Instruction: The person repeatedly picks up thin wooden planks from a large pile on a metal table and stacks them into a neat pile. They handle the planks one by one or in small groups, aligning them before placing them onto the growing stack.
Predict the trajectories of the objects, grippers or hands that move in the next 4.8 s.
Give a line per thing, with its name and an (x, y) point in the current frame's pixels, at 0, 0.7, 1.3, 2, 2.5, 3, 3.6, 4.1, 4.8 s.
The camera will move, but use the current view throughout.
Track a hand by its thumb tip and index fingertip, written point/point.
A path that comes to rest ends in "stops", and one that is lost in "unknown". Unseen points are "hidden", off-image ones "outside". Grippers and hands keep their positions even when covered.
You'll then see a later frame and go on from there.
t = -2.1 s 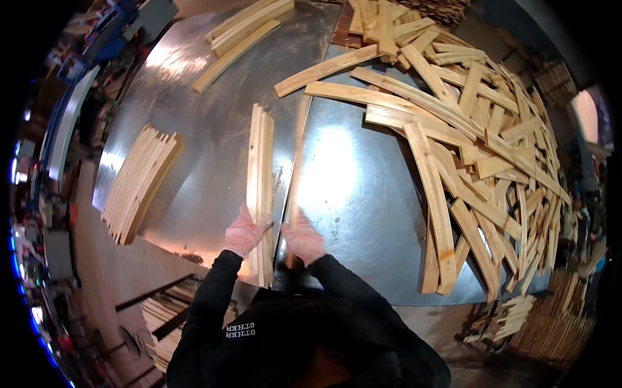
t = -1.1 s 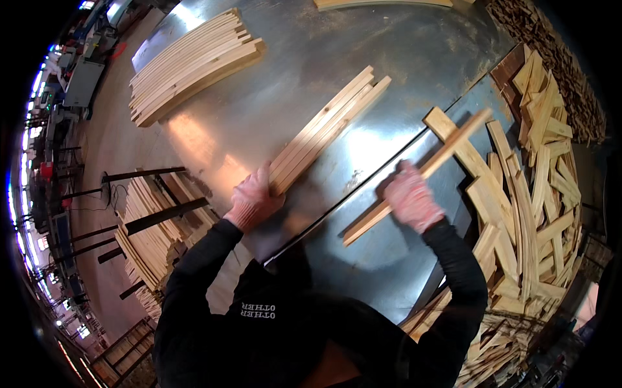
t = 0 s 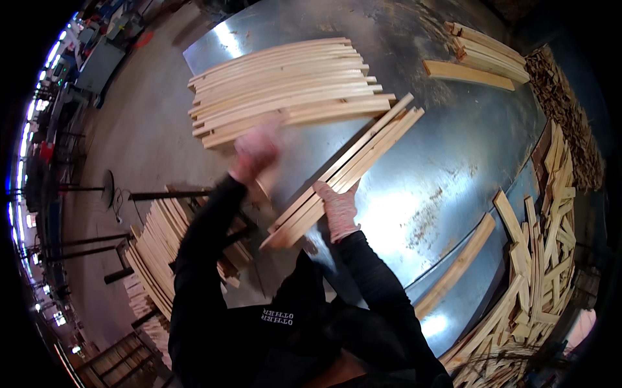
bundle of pale wooden planks: (345, 170) (341, 143) (315, 168) (339, 140) (339, 140) (339, 140) hidden hidden hidden
curved tan wooden plank: (460, 265) (460, 265) (460, 265) (460, 265) (437, 304) (428, 224) (403, 223) (396, 221) (407, 245)
curved pale wooden plank: hidden hidden (363, 158) (446, 238) (445, 301) (433, 221) hidden hidden (424, 244)
curved plank with orange stain: (484, 320) (484, 320) (484, 320) (484, 320) (484, 320) (491, 309) (465, 276) stops
left hand: (288, 138)/(281, 116) (243, 94)/(234, 79) (270, 200)/(281, 191) (379, 269)/(384, 246) (426, 308)/(460, 299) (417, 249)/(410, 227) (411, 209)/(408, 200) (402, 194)/(401, 189) (422, 232)/(436, 229)
right hand: (319, 184)/(358, 179) (328, 147)/(333, 141) (340, 155)/(351, 157) (413, 262)/(427, 254) (438, 321)/(432, 297) (469, 324)/(494, 317) (542, 257)/(559, 255) (538, 261)/(552, 258) (451, 310)/(455, 290)

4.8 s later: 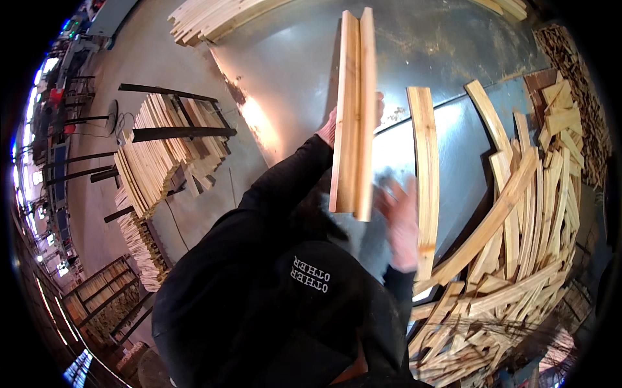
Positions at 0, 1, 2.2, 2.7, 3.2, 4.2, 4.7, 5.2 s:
curved tan wooden plank: (347, 112) (328, 80) (345, 108) (319, 68) (119, 143) (166, 122) (152, 140) hidden
curved pale wooden plank: (365, 112) (345, 86) (352, 112) hidden hidden hidden hidden hidden
curved plank with orange stain: (426, 179) (426, 179) (426, 179) (432, 159) (439, 157) (432, 155) (420, 154) (401, 167)
left hand: (359, 92)/(383, 99) (325, 90)/(313, 103) (362, 105)/(354, 94) (303, 87)/(300, 81) (133, 142)/(127, 144) (177, 125)/(166, 129) (160, 143)/(156, 149) (167, 120)/(161, 116)
right hand: (398, 208)/(410, 188) (282, 129)/(302, 127) (308, 155)/(334, 144) (416, 211)/(449, 212) (414, 192)/(437, 205) (395, 170)/(406, 199) (380, 164)/(397, 195) (364, 170)/(365, 180)

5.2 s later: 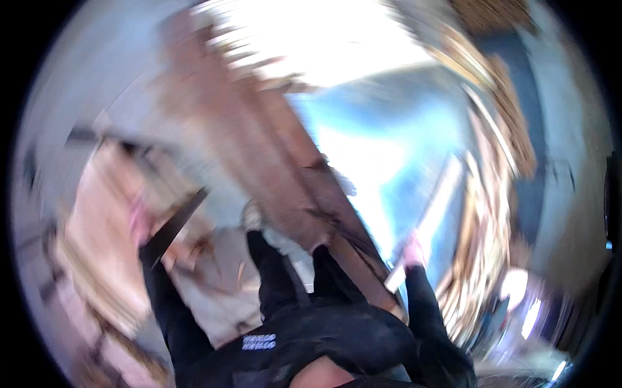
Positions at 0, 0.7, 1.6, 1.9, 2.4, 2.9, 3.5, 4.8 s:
curved plank with orange stain: (428, 223) (421, 213) hidden hidden (421, 209) (421, 209) (421, 209) hidden
curved yellowish wooden plank: (448, 64) (448, 64) (448, 64) (448, 64) (448, 64) (455, 77) (452, 127) hidden
curved plank with gray patch: hidden (516, 149) (495, 126) (491, 131) (481, 176) stops
left hand: (144, 201)/(126, 193) (419, 249)/(415, 240) (484, 129)/(487, 113) (484, 138)/(478, 122) (464, 133)/(459, 120) (442, 80)/(437, 66) (443, 161)/(425, 148) (200, 215)/(207, 202)
right hand: (413, 233)/(409, 238) (497, 206)/(499, 203) (491, 170)/(495, 168) (482, 184)/(489, 179) (469, 222)/(481, 211) (470, 225)/(481, 217) (464, 235)/(477, 232) (412, 253)/(429, 238)

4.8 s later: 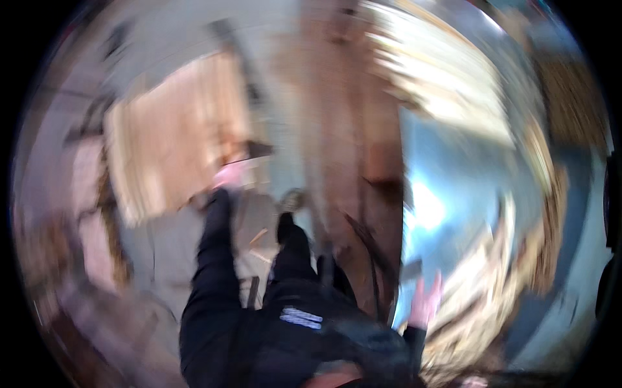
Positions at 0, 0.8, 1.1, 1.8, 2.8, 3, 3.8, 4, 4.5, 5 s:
curved plank with orange stain: hidden (421, 254) (420, 244) (398, 249) (419, 235) (430, 218) hidden hidden hidden hidden
curved plank with gray patch: (502, 242) (502, 242) (502, 242) (502, 242) (506, 235) (475, 241) (463, 210) (468, 214) (468, 221) (468, 221)
curved tan wooden plank: hidden (445, 262) (438, 265) (409, 239) hidden hidden hidden hidden hidden hidden
curved pale wooden plank: (469, 273) (469, 273) (469, 273) (422, 258) hidden hidden hidden hidden hidden hidden
knotty wooden plank: hidden hidden hidden hidden hidden hidden hidden hidden (459, 280) (458, 239)
curved golden wooden plank: hidden hidden hidden hidden hidden (502, 267) (502, 267) (502, 267) (502, 267) (470, 253)
left hand: (258, 162)/(268, 156) (430, 276)/(426, 281) (424, 271)/(417, 263) (415, 270)/(407, 263) (434, 263)/(431, 257) (450, 256)/(444, 250) (438, 223)/(441, 183) (420, 225)/(437, 193) (440, 279)/(432, 272) (432, 255)/(428, 240)
right hand: (421, 279)/(440, 273) (435, 297)/(451, 300) (420, 307)/(427, 304) (451, 285)/(467, 288) (496, 246)/(496, 250) (448, 286)/(459, 275) (459, 202)/(449, 200) (462, 222)/(456, 219) (476, 271)/(469, 260) (446, 274)/(445, 267)

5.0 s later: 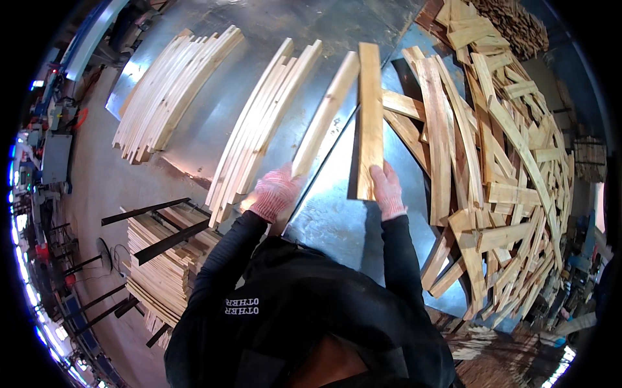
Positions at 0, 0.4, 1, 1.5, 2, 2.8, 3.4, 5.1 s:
knotty wooden plank: (316, 134) (287, 129) (287, 129) (287, 129) (299, 132) (299, 143) (289, 127) hidden
curved golden wooden plank: (370, 121) (339, 127) (190, 81) (184, 76) stops
long curved pale plank: (527, 163) (527, 163) (460, 87) (444, 64) (517, 81) (333, 127) hidden hidden
curved pale wooden plank: hidden hidden hidden hidden (426, 161) (426, 161) (320, 142) hidden
left hand: (303, 178)/(292, 169) (336, 183)/(330, 158) (178, 143)/(168, 125) (158, 127)/(144, 115) (304, 191)/(284, 158) (295, 169)/(281, 152) (276, 173)/(257, 145) (293, 183)/(273, 156)
right hand: (374, 168)/(378, 159) (348, 190)/(357, 168) (487, 126)/(490, 125) (453, 84)/(465, 72) (506, 96)/(515, 86) (334, 91)/(349, 104) (314, 130)/(322, 140) (409, 141)/(419, 127)

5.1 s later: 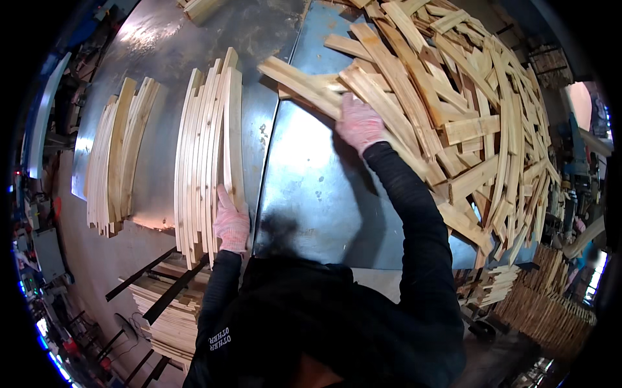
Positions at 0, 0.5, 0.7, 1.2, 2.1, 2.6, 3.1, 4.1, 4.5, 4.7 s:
curved golden wooden plank: (118, 145) (118, 145) (118, 145) (118, 145) (118, 145) (118, 145) (118, 145) (118, 145) (112, 148) (109, 170)
thin curved wooden plank: (350, 112) (239, 142) hidden hidden hidden hidden hidden hidden hidden hidden
curved pale wooden plank: (394, 121) (396, 125) (333, 117) (255, 172) (241, 152) (241, 152) hidden hidden hidden hidden
yellowish wooden plank: hidden (448, 225) (448, 225) (437, 231) (249, 155) (249, 155) hidden hidden hidden hidden
curved orange-brown plank: (361, 124) (361, 124) (361, 124) (361, 124) (382, 136) (371, 185) (296, 180) (139, 152) (115, 144) (109, 178)
curved amber wooden plank: (413, 73) (413, 73) (413, 73) (413, 73) (413, 73) (413, 73) (416, 75) (384, 82) (323, 144) (321, 154)
left hand: (247, 203)/(219, 185) (237, 207)/(216, 183) (244, 204)/(223, 179) (260, 190)/(248, 188) (248, 202)/(219, 179) (298, 214)/(274, 174) (248, 276)/(246, 263) (158, 201)/(150, 197) (123, 183)/(117, 178) (131, 203)/(126, 203)
right hand: (341, 117)/(346, 99) (358, 104)/(379, 92) (304, 102)/(321, 100) (400, 240)/(406, 202) (322, 130)/(333, 103) (317, 201)/(313, 185) (417, 108)/(436, 98) (382, 101)/(401, 90) (323, 163)/(334, 153) (316, 160)/(330, 151)

